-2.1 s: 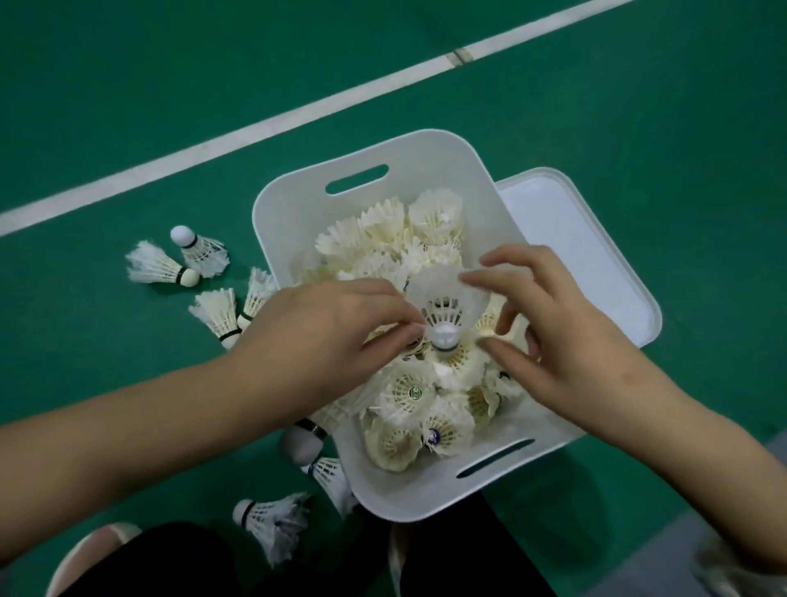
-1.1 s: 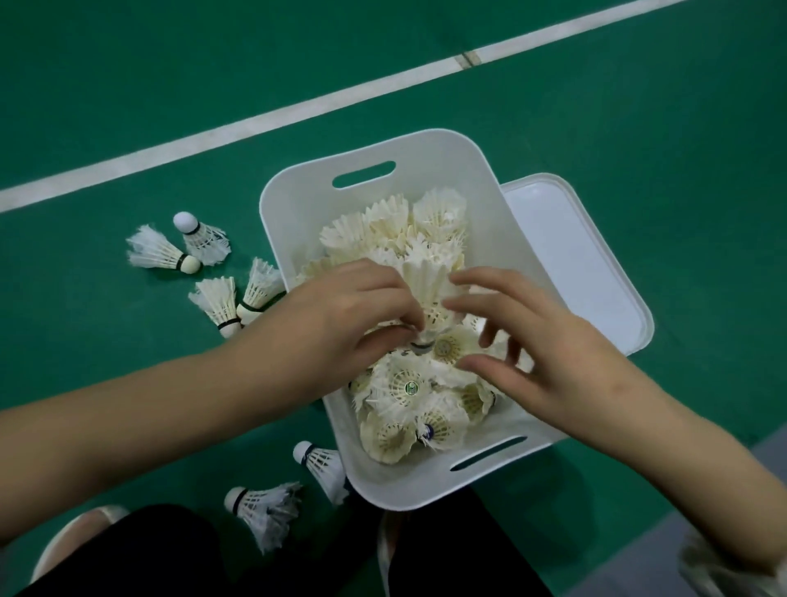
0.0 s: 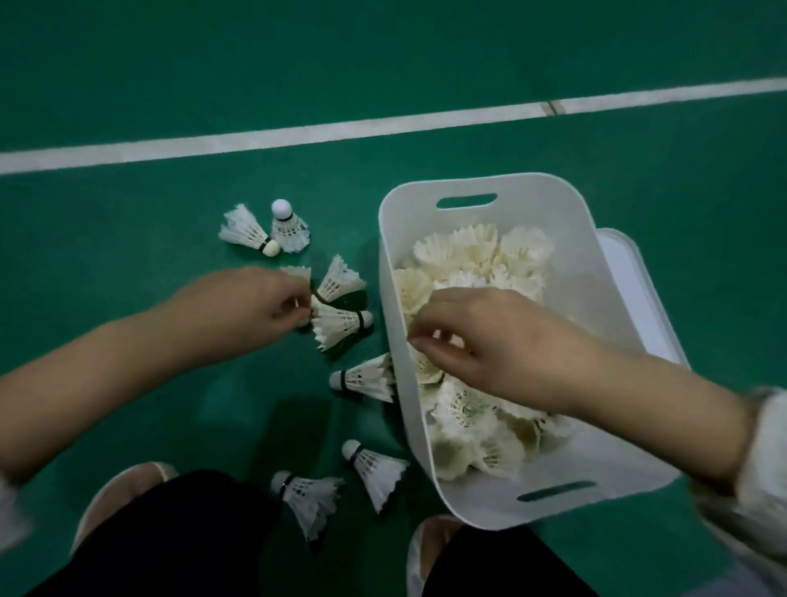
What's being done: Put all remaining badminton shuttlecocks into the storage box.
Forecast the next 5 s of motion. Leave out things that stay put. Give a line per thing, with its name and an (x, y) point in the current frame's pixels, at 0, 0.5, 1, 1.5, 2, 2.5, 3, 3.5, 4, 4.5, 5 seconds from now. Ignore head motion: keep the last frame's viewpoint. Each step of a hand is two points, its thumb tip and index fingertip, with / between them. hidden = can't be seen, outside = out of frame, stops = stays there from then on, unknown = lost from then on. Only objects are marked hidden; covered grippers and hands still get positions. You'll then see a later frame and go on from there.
frayed white shuttlecock: (248, 231) (248, 231) (248, 231) (248, 231) (249, 232) (183, 231) (433, 212) (441, 221) (438, 229) (411, 280) (411, 280)
narrow cream shuttlecock: (298, 281) (298, 281) (292, 297) (186, 315) (230, 277) (128, 310) (348, 283) (349, 297) (340, 282) (373, 237) (470, 289)
ragged shuttlecock with cream cork: (337, 282) (337, 282) (335, 275) (298, 257) (300, 273) (313, 269) stops
cream feather shuttlecock: (338, 325) (338, 325) (323, 331) (282, 271) (272, 242) (304, 197) (503, 267) (467, 288) stops
left hand: (312, 307)/(309, 307) (269, 281)/(270, 276) (295, 279)/(287, 271) (194, 252)/(196, 280) (235, 221)/(233, 227) (167, 236)/(168, 238) (416, 234)/(413, 234) (434, 239)/(422, 245) (402, 184)/(381, 215) (371, 267)/(374, 260) (372, 266)/(380, 246)
right hand: (407, 334)/(403, 338) (309, 317)/(288, 309) (319, 318)/(305, 317) (264, 260)/(272, 264) (272, 245)/(271, 246) (302, 196)/(306, 202) (525, 273)/(528, 276) (484, 281)/(479, 257) (446, 243)/(444, 239) (428, 281)/(425, 218) (499, 296)/(491, 295)

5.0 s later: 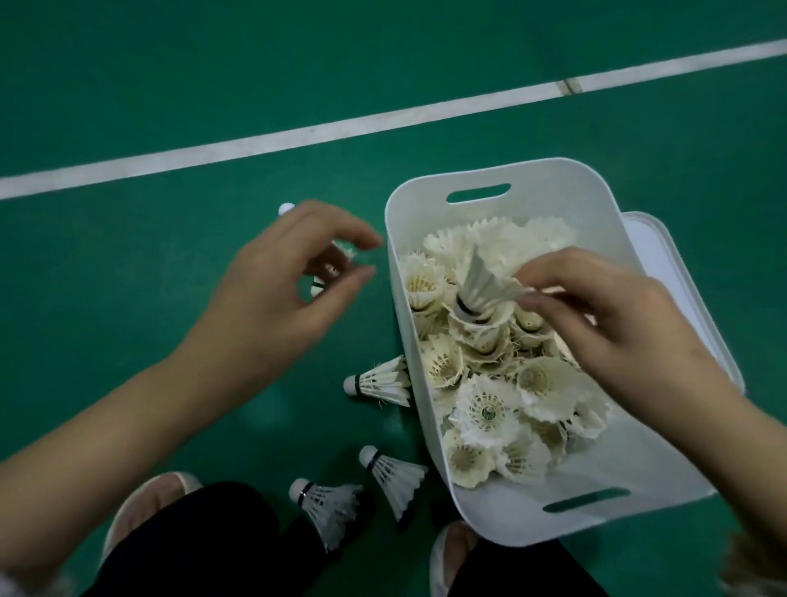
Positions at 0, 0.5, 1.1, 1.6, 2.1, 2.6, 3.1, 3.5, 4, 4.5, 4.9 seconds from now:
ragged shuttlecock with cream cork: (325, 275) (325, 275) (325, 275) (325, 275) (320, 280) (317, 279) (308, 305) (400, 271) (632, 367) (555, 390) (571, 400)
white feather shuttlecock: (380, 384) (380, 384) (386, 380) (290, 344) (268, 373) (382, 403) (378, 394) (301, 274) (540, 232) (459, 348) (477, 355)
white shuttlecock with orange interior: (393, 476) (393, 476) (393, 476) (393, 476) (393, 476) (393, 476) (400, 457) (326, 342) (562, 360) (521, 447) (515, 447)
left hand: (373, 272)/(381, 250) (359, 404)/(362, 374) (357, 414)/(373, 402) (292, 350)/(276, 358) (269, 353)/(274, 337) (401, 498)/(370, 472) (379, 457)/(370, 447) (320, 312)/(309, 313) (577, 295)/(540, 306) (509, 408)/(488, 409) (515, 404)/(496, 406)
right hand: (513, 298)/(505, 296) (441, 370)/(432, 369) (441, 356)/(433, 353) (305, 277)/(306, 253) (322, 286)/(328, 258) (324, 289)/(326, 281) (322, 318)/(320, 313) (418, 282)/(411, 273) (651, 404)/(639, 399) (563, 421)/(549, 404) (547, 517)/(523, 468)

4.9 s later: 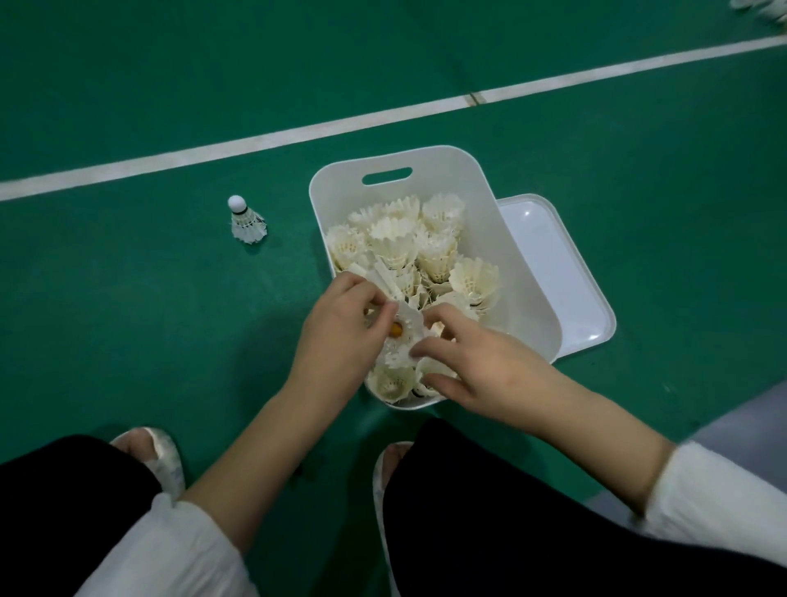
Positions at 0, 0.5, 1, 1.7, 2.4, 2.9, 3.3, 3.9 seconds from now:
white shuttlecock with bright cork: (246, 220) (246, 220) (246, 220) (246, 220) (246, 220) (246, 220) (246, 220) (236, 283)
white feather shuttlecock: (376, 278) (371, 290) (383, 290) (394, 290) hidden hidden hidden hidden
white shuttlecock with orange interior: (401, 332) (394, 371) (384, 369) (395, 378) stops
tattered white shuttlecock: hidden hidden hidden hidden (286, 444) (253, 362) (243, 225) (239, 216)
left hand: (397, 300)/(388, 308) (366, 304)/(380, 301) (369, 292)/(369, 272) (380, 316)/(388, 305) (293, 444)/(256, 412) (244, 357)/(248, 380) (222, 216)/(213, 206) (239, 290)/(207, 282)
right hand: (422, 373)/(407, 346) (406, 369)/(402, 334) (404, 348)/(412, 362) (404, 312)/(403, 305) (331, 332)/(329, 321) (261, 390)/(239, 352) (253, 230)/(263, 232) (252, 225)/(262, 228)

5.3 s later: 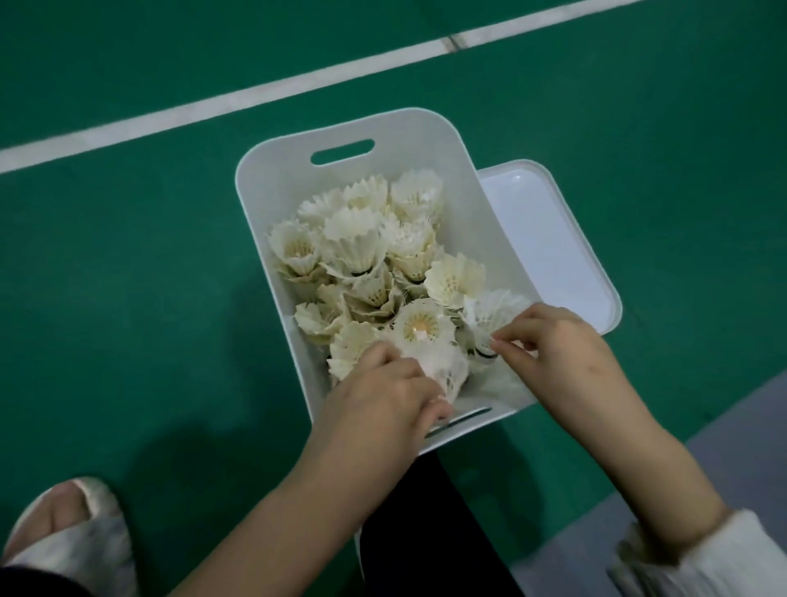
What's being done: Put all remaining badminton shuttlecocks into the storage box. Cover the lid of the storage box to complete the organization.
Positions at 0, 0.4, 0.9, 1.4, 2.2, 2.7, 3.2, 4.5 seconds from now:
white plastic box lid: (547, 244) (547, 244) (547, 244) (549, 248) (603, 163) outside (366, 242) (390, 307)
white shuttlecock with bright cork: (435, 372) (415, 390) (402, 400) (402, 400) (402, 400) (402, 400) hidden hidden
tattered white shuttlecock: (494, 321) (477, 329) (469, 338) (463, 352) (463, 352) (463, 352) hidden hidden
left hand: (457, 400)/(442, 401) (421, 413)/(410, 412) (430, 341)/(429, 335) (534, 251)/(507, 253) (515, 215)/(511, 196) (250, 101)/(278, 120) (214, 287)/(234, 264) (227, 163)/(241, 165)
right hand: (492, 338)/(488, 338) (480, 341)/(495, 356) (475, 347)/(466, 335) (520, 293)/(527, 270) (616, 237)/(610, 181) (466, 116)/outside (498, 200)/(487, 240) (424, 103)/(416, 133)

